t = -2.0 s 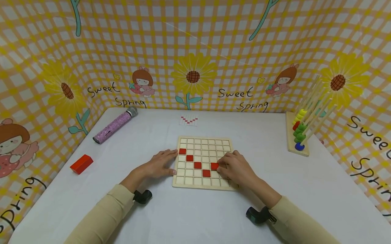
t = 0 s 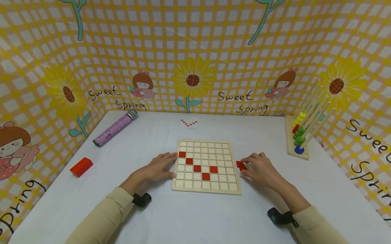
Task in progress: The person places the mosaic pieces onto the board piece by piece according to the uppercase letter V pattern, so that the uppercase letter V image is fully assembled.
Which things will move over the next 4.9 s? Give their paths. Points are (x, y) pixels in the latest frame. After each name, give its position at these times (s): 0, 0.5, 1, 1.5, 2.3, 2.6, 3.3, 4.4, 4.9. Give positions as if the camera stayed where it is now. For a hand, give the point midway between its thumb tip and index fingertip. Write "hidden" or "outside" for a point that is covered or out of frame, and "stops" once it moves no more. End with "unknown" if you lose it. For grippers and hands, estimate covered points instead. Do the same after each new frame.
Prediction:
red square mosaic tile: (243, 169) (243, 169) (244, 170) (242, 169) (227, 165) (223, 164) stops
right hand: (251, 167) (256, 170) (257, 170) (254, 170) (240, 164) (236, 162) (234, 163) (234, 160) (246, 161)

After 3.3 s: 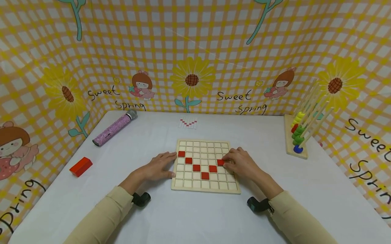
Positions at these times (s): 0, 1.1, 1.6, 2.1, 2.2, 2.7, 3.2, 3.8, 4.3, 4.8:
red square mosaic tile: (239, 163) (239, 163) (239, 163) (239, 163) (239, 163) (239, 164) (239, 163) (238, 162) (231, 158) (228, 156)
right hand: (233, 162) (233, 160) (245, 160) (250, 163) (250, 163) (252, 163) (252, 163) (250, 161) (243, 158) (240, 156)

